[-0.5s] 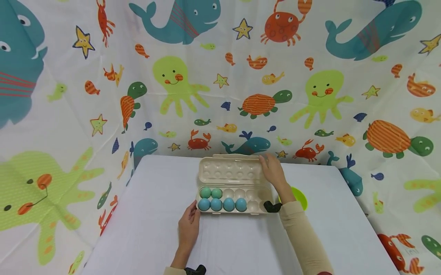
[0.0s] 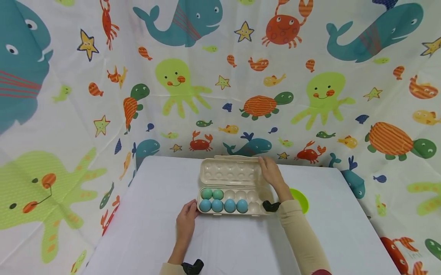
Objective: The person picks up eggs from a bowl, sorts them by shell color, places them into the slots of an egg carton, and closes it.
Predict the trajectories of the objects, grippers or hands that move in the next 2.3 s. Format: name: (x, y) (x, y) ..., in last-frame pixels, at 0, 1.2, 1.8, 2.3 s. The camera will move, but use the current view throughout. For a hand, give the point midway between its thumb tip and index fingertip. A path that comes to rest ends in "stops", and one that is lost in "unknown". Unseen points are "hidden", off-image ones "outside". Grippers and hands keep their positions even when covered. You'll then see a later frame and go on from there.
beige egg carton: (236, 186) (238, 189) (238, 194) (236, 199)
left hand: (190, 201) (201, 160) (200, 175) (210, 201)
right hand: (258, 157) (259, 162) (262, 177) (255, 201)

